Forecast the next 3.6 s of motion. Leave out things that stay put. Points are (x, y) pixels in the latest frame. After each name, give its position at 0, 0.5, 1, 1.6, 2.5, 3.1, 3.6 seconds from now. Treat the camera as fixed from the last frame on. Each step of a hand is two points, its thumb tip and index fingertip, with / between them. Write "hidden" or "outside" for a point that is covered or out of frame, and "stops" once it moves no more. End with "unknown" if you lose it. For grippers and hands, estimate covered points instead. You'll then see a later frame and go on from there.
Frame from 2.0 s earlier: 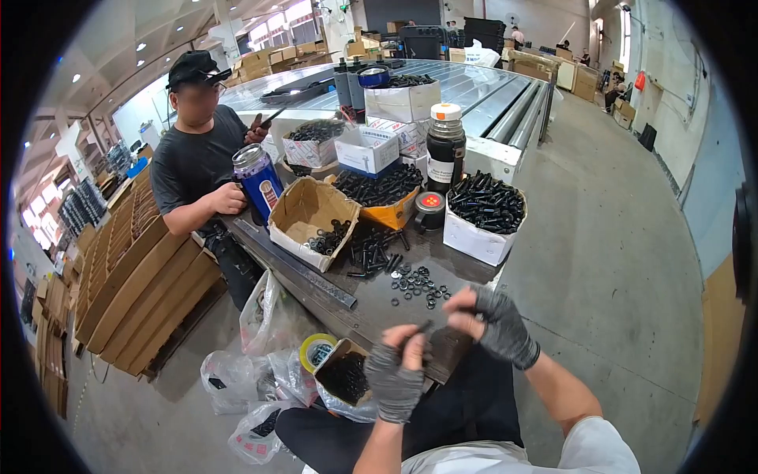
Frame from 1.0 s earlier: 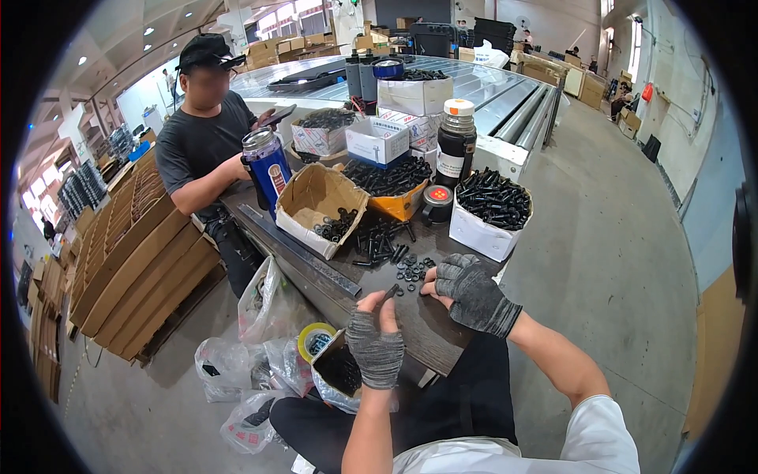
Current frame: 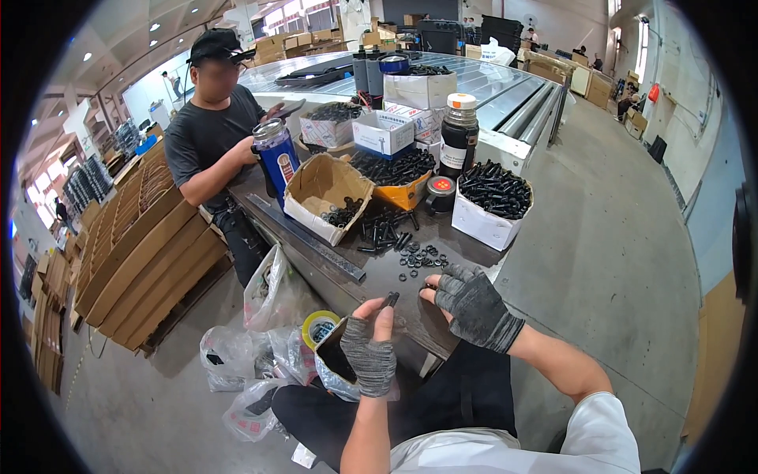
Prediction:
handful of black bolts: (390, 302) (389, 338) (392, 342) (391, 350) (408, 358) (429, 347) (428, 343)
small black washer: hidden hidden (426, 298) (430, 296) (447, 353) (438, 338) (435, 336)
left hand: (388, 310)/(381, 301) (388, 343)/(382, 335) (389, 350)/(385, 341) (389, 357)/(385, 349) (405, 363)/(399, 354) (427, 354)/(418, 344) (431, 350)/(419, 343)
right hand: (444, 306)/(429, 292) (443, 318)/(433, 296) (430, 303)/(431, 292) (439, 305)/(431, 285) (457, 358)/(454, 353) (447, 334)/(440, 329) (441, 335)/(435, 333)

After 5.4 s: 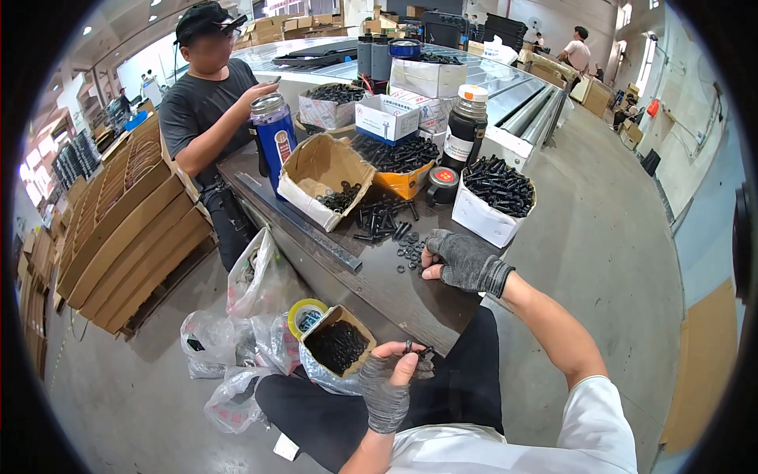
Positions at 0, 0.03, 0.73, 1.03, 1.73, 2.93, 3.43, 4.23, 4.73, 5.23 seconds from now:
handful of black bolts: (416, 350) (415, 350) (404, 302) (410, 294) (413, 297) (354, 378) hidden hidden hidden hidden
small black washer: (423, 268) (422, 268) (414, 275) (413, 280) (413, 292) hidden hidden hidden hidden hidden
left hand: (413, 355)/(404, 346) (413, 355)/(405, 347) (406, 312)/(397, 304) (411, 305)/(403, 297) (415, 307)/(406, 299) (351, 391)/(345, 378) (336, 386)/(331, 377) (339, 387)/(335, 377) (338, 386)/(334, 377) (310, 382)/(303, 372)
right hand: (428, 271)/(432, 262) (427, 272)/(431, 263) (424, 281)/(421, 269) (424, 290)/(418, 276) (425, 296)/(418, 280) (360, 374)/(356, 369) (326, 344)/(316, 336) (327, 345)/(315, 336) (332, 340)/(321, 330) (327, 357)/(317, 338)

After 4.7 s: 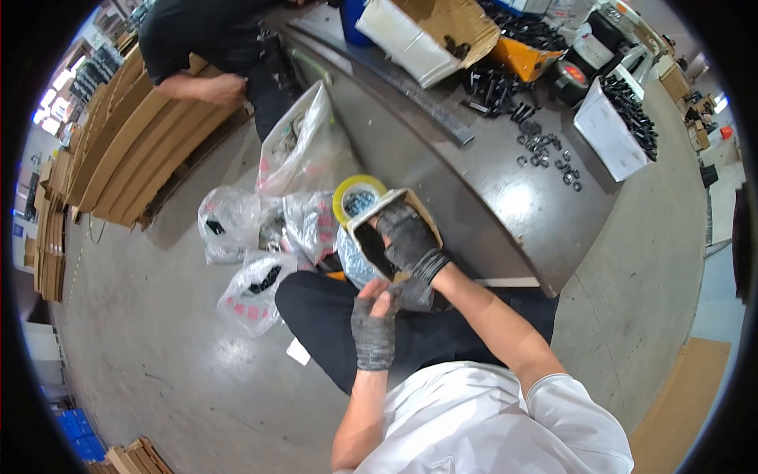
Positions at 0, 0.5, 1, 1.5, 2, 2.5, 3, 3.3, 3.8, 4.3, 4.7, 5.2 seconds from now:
handful of black bolts: hidden hidden hidden hidden (497, 109) (492, 176) (473, 285) hidden hidden hidden hidden hidden
small black washer: hidden hidden hidden hidden hidden hidden hidden hidden hidden (533, 166) (522, 166) (515, 188)
left hand: (381, 296)/(375, 281) (352, 292)/(343, 277) (434, 276)/(436, 266) (455, 293)/(461, 286) (467, 306)/(472, 301) (460, 303)/(465, 296) (476, 294)/(468, 273) (451, 301)/(450, 289) (454, 332)/(440, 310) (459, 306)/(451, 288) (446, 298)/(440, 281) (440, 293)/(437, 277)
right hand: (380, 235)/(368, 221) (374, 258)/(365, 232) (529, 118)/(524, 100) (512, 115)/(502, 106) (512, 125)/(500, 110) (515, 105)/(502, 94) (480, 296)/(465, 276) (469, 322)/(460, 294) (461, 339)/(446, 327) (489, 313)/(485, 299) (533, 175)/(523, 157) (516, 235)/(519, 197)

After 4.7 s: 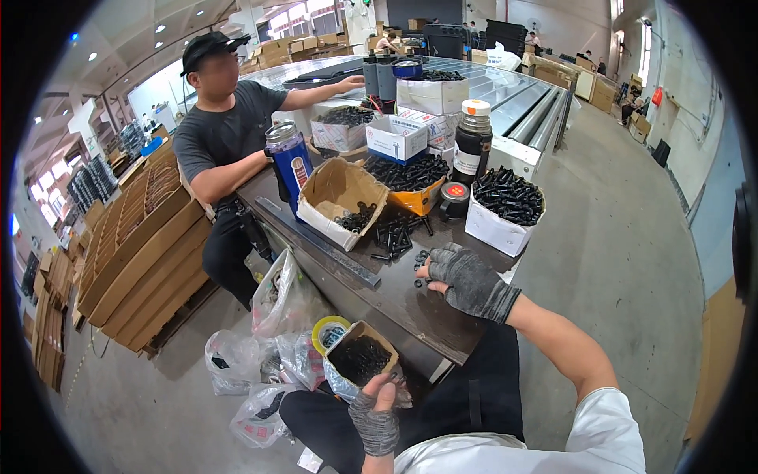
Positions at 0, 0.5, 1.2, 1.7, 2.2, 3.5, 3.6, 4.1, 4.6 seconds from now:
handful of black bolts: hidden hidden (405, 361) (414, 347) (414, 342) (417, 359) (414, 358) (411, 355) (408, 356)
small black washer: (419, 283) (417, 300) (431, 350) (425, 339) (420, 336) hidden hidden hidden hidden
left hand: (391, 385)/(388, 375) (387, 382)/(386, 373) (399, 366)/(394, 355) (412, 357)/(404, 345) (408, 351)/(410, 339) (423, 363)/(413, 347) (421, 363)/(413, 349) (402, 362)/(399, 351) (399, 363)/(396, 352)
right hand: (433, 285)/(423, 275) (432, 330)/(425, 304) (448, 367)/(434, 352) (431, 343)/(428, 336) (429, 333)/(425, 327) (432, 357)/(427, 346) (429, 355)/(426, 346) (436, 253)/(434, 244) (433, 248)/(434, 243)

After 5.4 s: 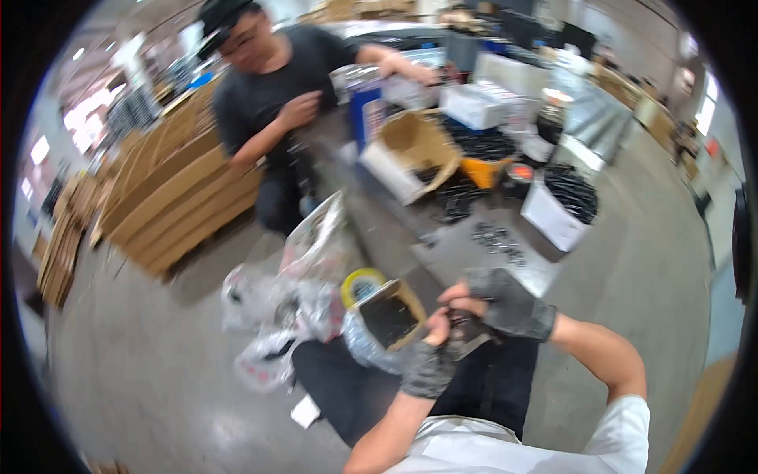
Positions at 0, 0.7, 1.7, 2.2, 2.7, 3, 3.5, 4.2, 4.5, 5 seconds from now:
open cardboard box of washers: (411, 155) (411, 155) (411, 155) (411, 155) (411, 155) (411, 155) (420, 154) (351, 151) (269, 200) (264, 326)
handful of black bolts: (454, 314) (467, 301) (442, 317) (442, 316) (436, 338) (440, 329) (521, 263) (511, 274) stops
left hand: (439, 318)/(454, 310) (454, 307)/(460, 293) (429, 322)/(432, 310) (427, 326)/(429, 313) (431, 341)/(427, 324) (436, 332)/(433, 314) (388, 150)/(354, 147) (302, 154)/(309, 162) (245, 201)/(247, 205) (253, 339)/(251, 334)
right hand: (460, 306)/(450, 298) (485, 300)/(493, 294) (461, 321)/(455, 310) (451, 324)/(444, 303) (449, 341)/(429, 333) (457, 332)/(449, 324) (527, 264)/(523, 255) (515, 276)/(513, 268) (514, 273)/(513, 265) (522, 267)/(520, 263)

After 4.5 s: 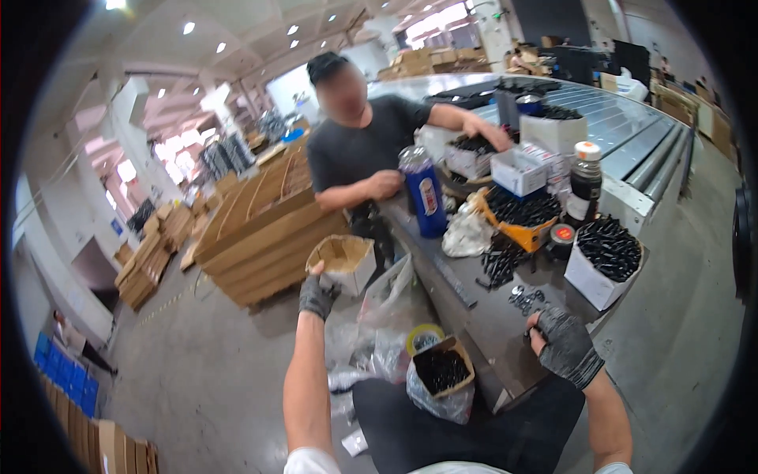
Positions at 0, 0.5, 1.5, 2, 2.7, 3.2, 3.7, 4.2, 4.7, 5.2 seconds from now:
open cardboard box of washers: (342, 263) (331, 363) (357, 386) (366, 236) (393, 199) stops
handful of black bolts: (531, 332) (533, 334) (531, 333) (530, 337) (524, 333) (517, 336) (511, 338) (504, 341) (457, 386) (452, 420)
left hand: (324, 261)/(326, 264) (320, 372)/(320, 368) (342, 404)/(340, 399) (345, 244)/(349, 247) (361, 215)/(367, 222) (461, 298)/(462, 286) (518, 183)/(508, 152) (499, 343)/(500, 321) (454, 388)/(462, 377) (449, 425)/(451, 412)
right hand: (537, 333)/(536, 326) (549, 327)/(545, 324) (535, 330)/(534, 326) (530, 336)/(529, 330) (522, 340)/(522, 332) (521, 339)/(522, 331) (521, 340)/(523, 332) (518, 345)/(515, 337) (460, 391)/(456, 381) (460, 419)/(458, 413)

